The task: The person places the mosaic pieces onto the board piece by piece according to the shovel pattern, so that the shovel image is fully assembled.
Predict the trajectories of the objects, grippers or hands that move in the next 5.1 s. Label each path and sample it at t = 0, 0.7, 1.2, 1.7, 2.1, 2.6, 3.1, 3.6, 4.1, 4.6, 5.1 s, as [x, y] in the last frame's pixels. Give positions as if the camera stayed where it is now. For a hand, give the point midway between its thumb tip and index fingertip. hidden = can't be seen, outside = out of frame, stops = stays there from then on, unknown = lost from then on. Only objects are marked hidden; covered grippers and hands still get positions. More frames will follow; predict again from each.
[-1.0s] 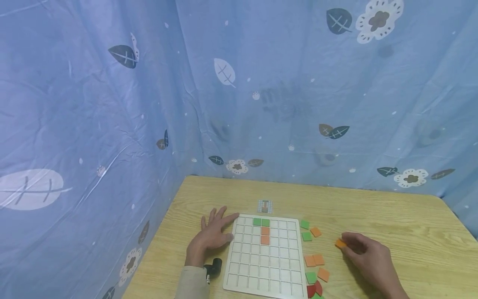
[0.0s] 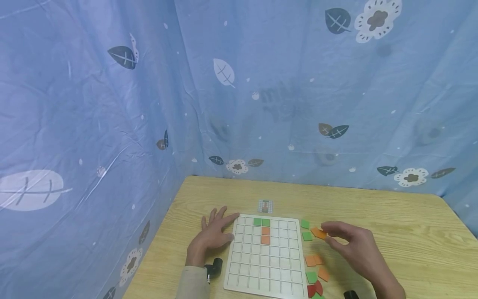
orange square mosaic tile: [321, 235] [294, 237] [279, 241] [269, 246] [267, 249] stops
right hand: [325, 234] [298, 237] [282, 241] [272, 247] [269, 249] [266, 252] [265, 250] [266, 249] [278, 250] [314, 252] [328, 257]

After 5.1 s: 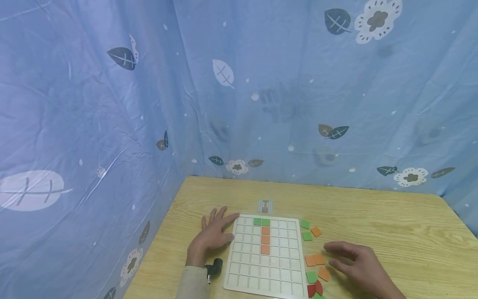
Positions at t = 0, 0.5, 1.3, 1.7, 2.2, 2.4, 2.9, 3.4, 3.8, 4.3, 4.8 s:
orange square mosaic tile: [320, 259] [320, 259] [318, 259] [319, 257] [316, 255] [311, 252] [293, 250] [279, 249] [269, 255] [265, 259] [264, 259]
right hand: [328, 257] [321, 259] [320, 260] [322, 260] [319, 256] [313, 254] [297, 250] [283, 250] [271, 256] [267, 260] [266, 262]

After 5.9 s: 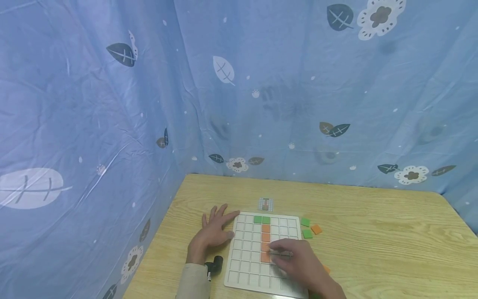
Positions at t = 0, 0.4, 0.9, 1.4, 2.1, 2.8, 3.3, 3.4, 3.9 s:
right hand: [272, 257] [301, 255] [336, 266] [335, 270] [326, 273] [325, 273] stops

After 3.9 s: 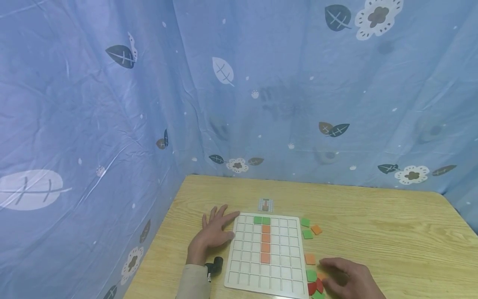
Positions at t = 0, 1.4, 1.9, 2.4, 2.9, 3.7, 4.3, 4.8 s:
orange square mosaic tile: [322, 273] [322, 272] [319, 260] [301, 250] [285, 252] [275, 259] stops
right hand: [322, 276] [325, 276] [323, 262] [302, 253] [287, 254] [278, 261] [277, 260] [292, 255]

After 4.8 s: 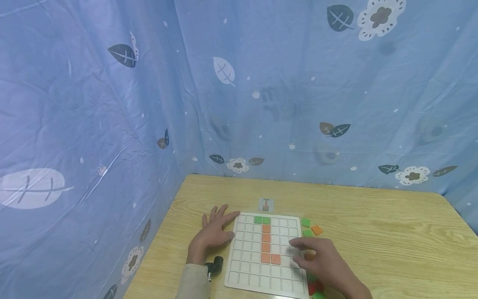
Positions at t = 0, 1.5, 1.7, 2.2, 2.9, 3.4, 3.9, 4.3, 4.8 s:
orange square mosaic tile: [310, 259] [310, 259] [310, 259] [310, 259] [302, 248] [281, 244] [266, 247] [260, 251] [256, 256]
right hand: [293, 254] [312, 260] [312, 261] [312, 261] [304, 250] [285, 247] [269, 249] [260, 254] [256, 257]

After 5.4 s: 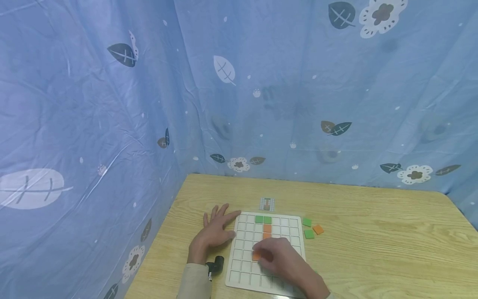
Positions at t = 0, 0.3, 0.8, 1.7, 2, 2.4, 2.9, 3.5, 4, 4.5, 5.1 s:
orange square mosaic tile: [318, 229] [318, 229] [318, 229] [318, 229] [318, 229] [318, 229] [318, 229] [318, 230] [317, 229] [321, 234] [310, 251]
right hand: [257, 257] [257, 258] [257, 261] [283, 250] [305, 241] [321, 233] [320, 227] [320, 230] [320, 229] [324, 235] [312, 253]

